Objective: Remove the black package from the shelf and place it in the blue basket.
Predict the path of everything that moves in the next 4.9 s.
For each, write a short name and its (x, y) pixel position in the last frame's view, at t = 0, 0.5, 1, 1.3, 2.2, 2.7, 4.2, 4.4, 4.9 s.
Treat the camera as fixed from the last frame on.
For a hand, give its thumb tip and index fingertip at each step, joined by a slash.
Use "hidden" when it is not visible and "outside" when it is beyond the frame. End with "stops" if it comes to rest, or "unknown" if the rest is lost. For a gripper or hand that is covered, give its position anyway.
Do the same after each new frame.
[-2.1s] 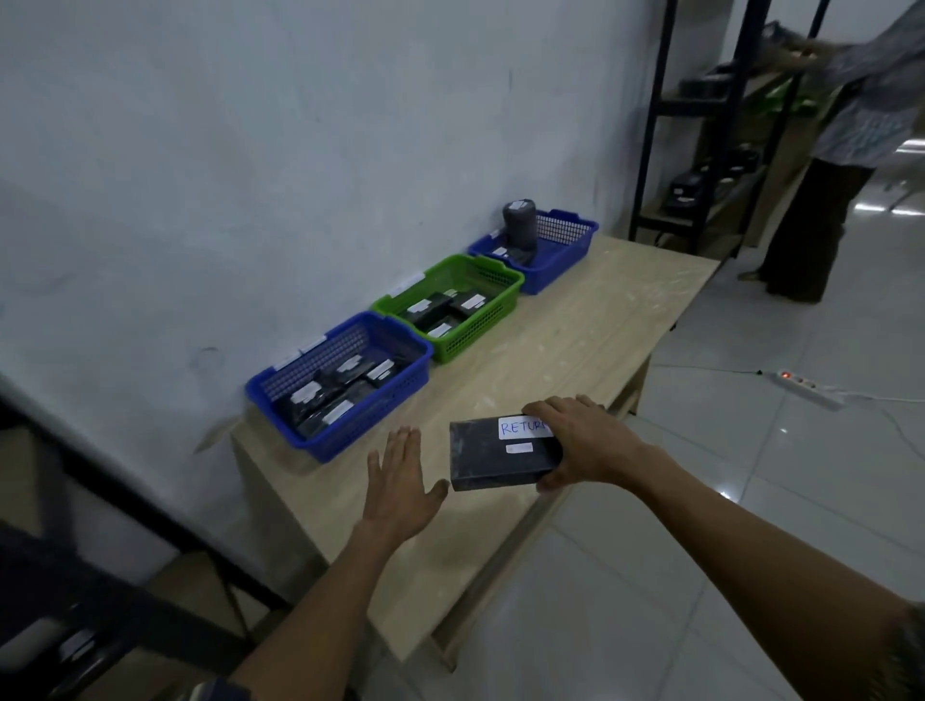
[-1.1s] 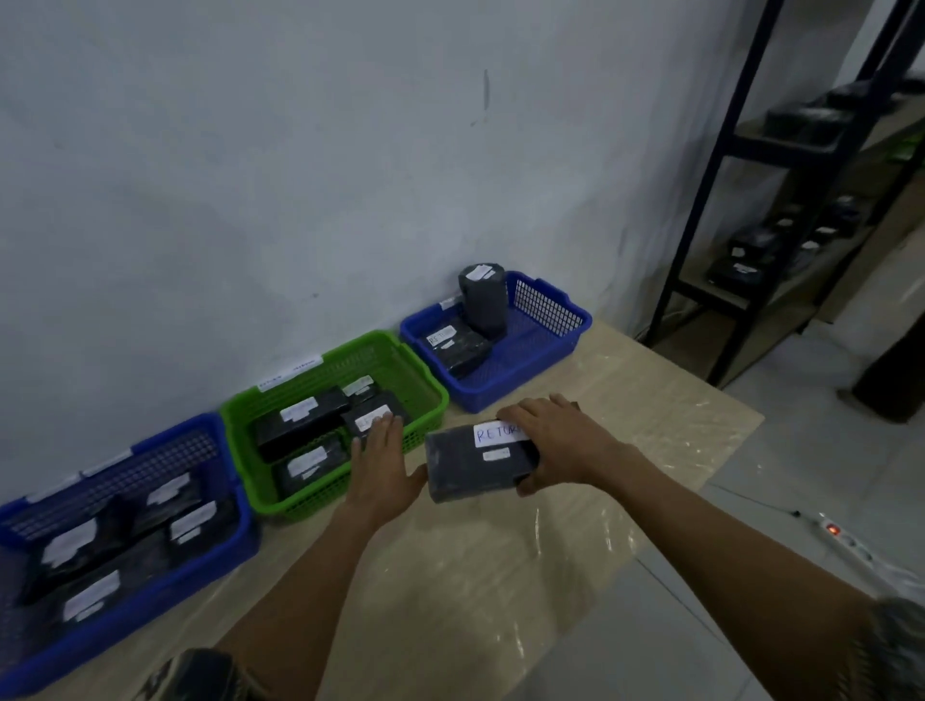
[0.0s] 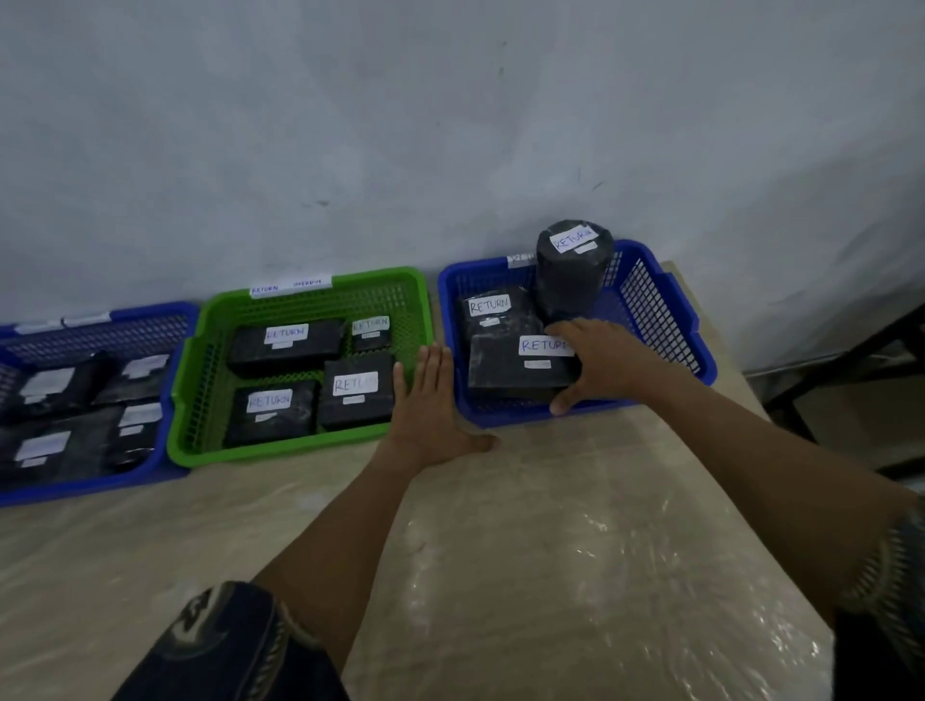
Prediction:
flat black rectangular package: (523, 366) (517, 381) (517, 393) (514, 394) (510, 381) (531, 366) stops
left hand: (506, 438)/(444, 344) (512, 421)/(447, 336) (512, 422)/(446, 335) (520, 421)/(445, 340) (465, 444)/(399, 367) outside outside outside outside
right hand: (547, 412)/(546, 326) (540, 409)/(530, 339) (531, 389)/(524, 353) (530, 388)/(520, 351) (515, 392)/(514, 364) (239, 683)/(254, 580) outside outside outside

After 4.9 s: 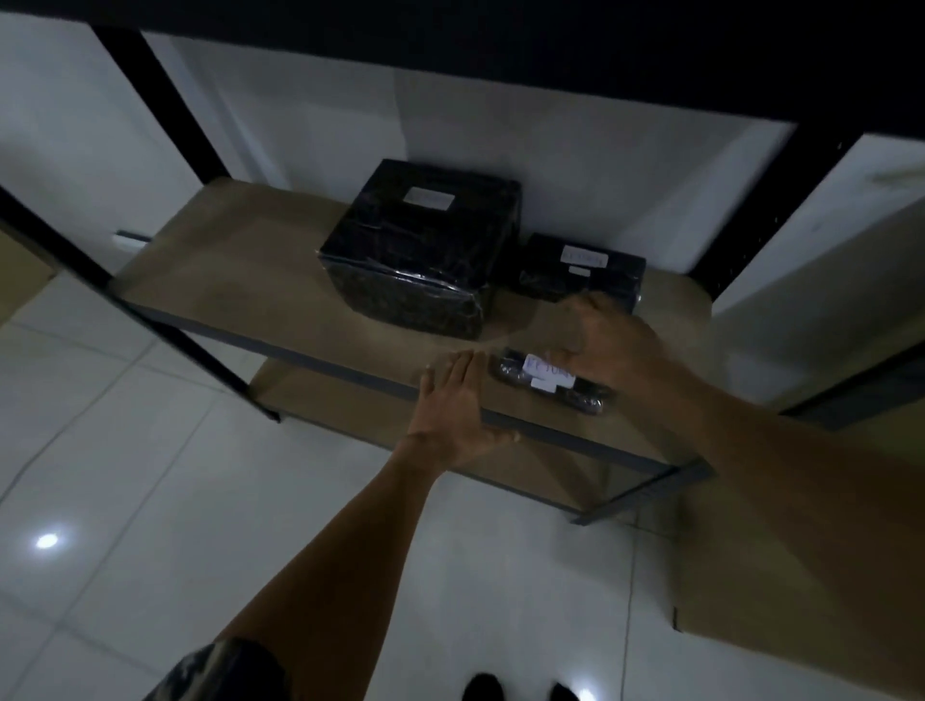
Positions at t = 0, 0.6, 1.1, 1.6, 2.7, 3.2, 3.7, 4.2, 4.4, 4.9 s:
thick black wrapped package: (581, 273) (572, 269) (562, 285) (571, 291) outside hidden hidden hidden hidden hidden
left hand: (519, 428)/(481, 345) (526, 421)/(483, 341) (525, 422)/(479, 343) (523, 424)/(477, 347) outside unknown
right hand: (545, 350)/(560, 298) (563, 316)/(576, 251) (570, 321)/(580, 263) (573, 331)/(604, 260) unknown

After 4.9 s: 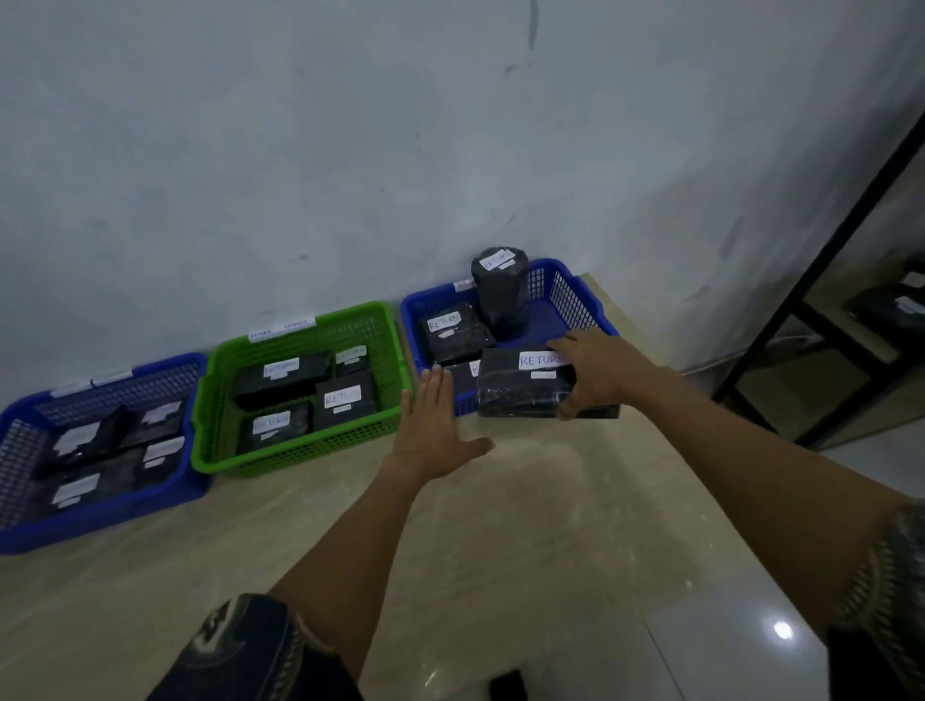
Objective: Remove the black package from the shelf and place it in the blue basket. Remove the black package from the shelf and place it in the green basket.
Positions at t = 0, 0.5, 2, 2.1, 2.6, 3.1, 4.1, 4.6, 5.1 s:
thick black wrapped package: (539, 382) (558, 334) (555, 325) stops
left hand: (493, 435)/(443, 364) (523, 395)/(478, 345) (527, 383)/(478, 344) (527, 383)/(479, 344) (528, 382)/(481, 344) (528, 383)/(480, 345) (526, 385)/(480, 344) (494, 394)/(446, 346) (385, 526)/(315, 466)
right hand: (551, 413)/(547, 338) (556, 347)/(585, 315) (536, 337)/(573, 324) (536, 339)/(572, 322) (534, 339)/(574, 317) (536, 340)/(575, 313) (538, 343)/(576, 310) (521, 357)/(550, 324) (424, 481)/(439, 416)

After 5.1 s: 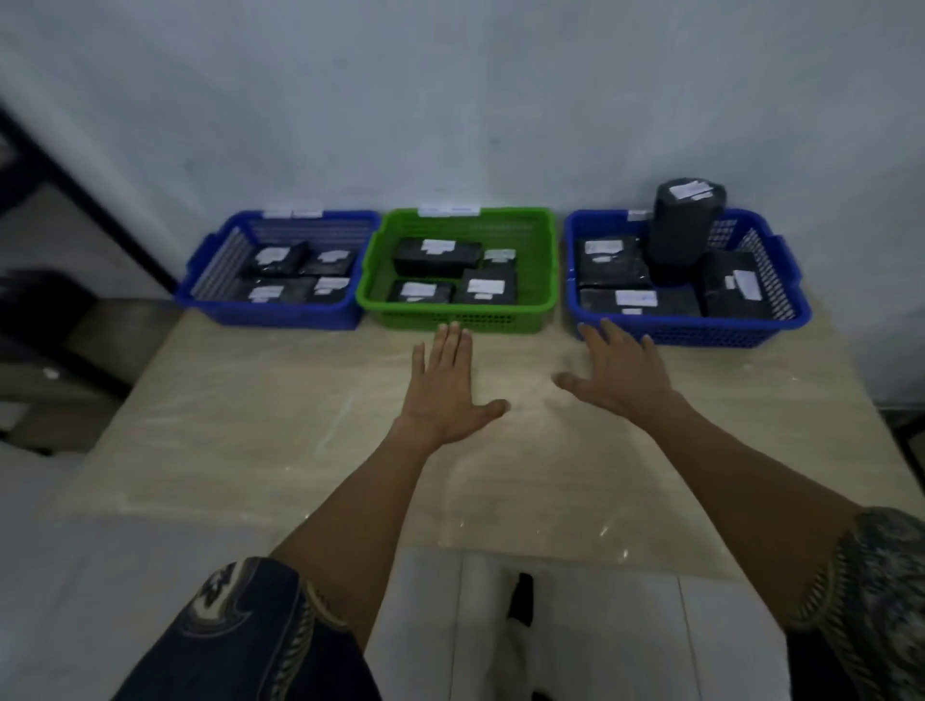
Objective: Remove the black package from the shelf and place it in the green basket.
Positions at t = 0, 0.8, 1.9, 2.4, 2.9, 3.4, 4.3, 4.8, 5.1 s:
small slim black package: hidden (63, 375) (63, 375) (65, 374) (46, 388) outside outside (235, 469) (374, 447)
left hand: (508, 396)/(463, 325) outside outside (37, 415)/(20, 384) (10, 424)/outside outside outside (194, 475)/(201, 375) (321, 453)/(320, 357)
right hand: (554, 373)/(584, 323) (6, 590)/(48, 502) outside/(14, 387) (58, 387)/(78, 363) (36, 400)/(60, 386) outside outside/(17, 528) (207, 505)/(260, 475) (350, 477)/(400, 456)

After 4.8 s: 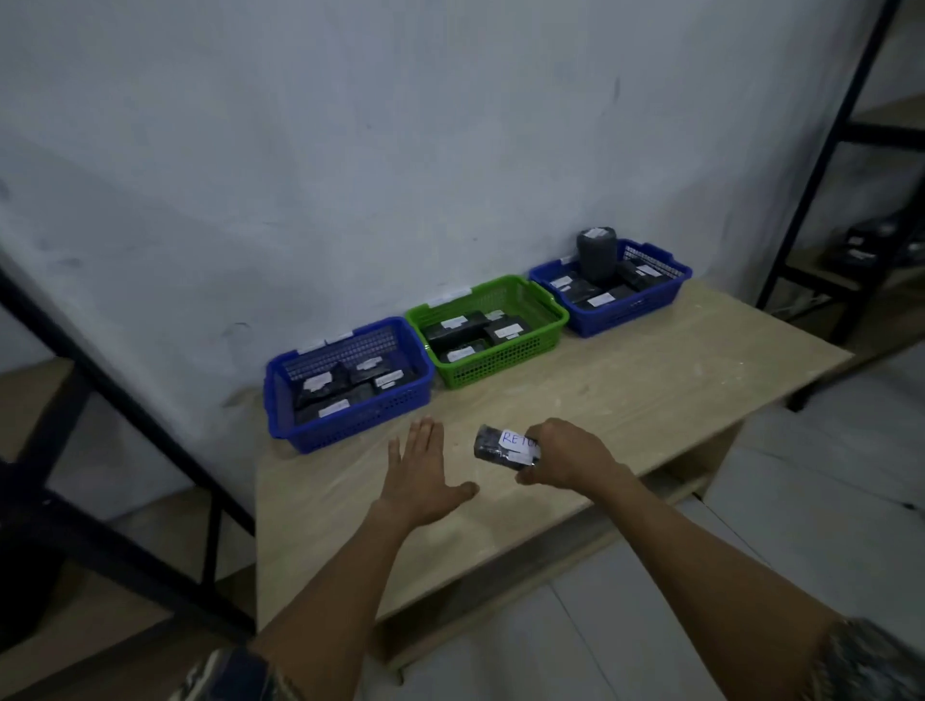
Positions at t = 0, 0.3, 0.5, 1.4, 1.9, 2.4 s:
small slim black package: (513, 448) (578, 399) (600, 365) (539, 289) (517, 301) (520, 318)
left hand: (478, 478)/(435, 413) (546, 423)/(501, 370) (571, 394)/(523, 348) (539, 345)/(504, 320) (539, 341)/(504, 320) (538, 336)/(505, 320)
right hand: (514, 478)/(528, 448) (580, 419)/(593, 399) (595, 383)/(610, 367) (530, 295)/(547, 287) (515, 305)/(519, 301) (516, 308)/(519, 307)

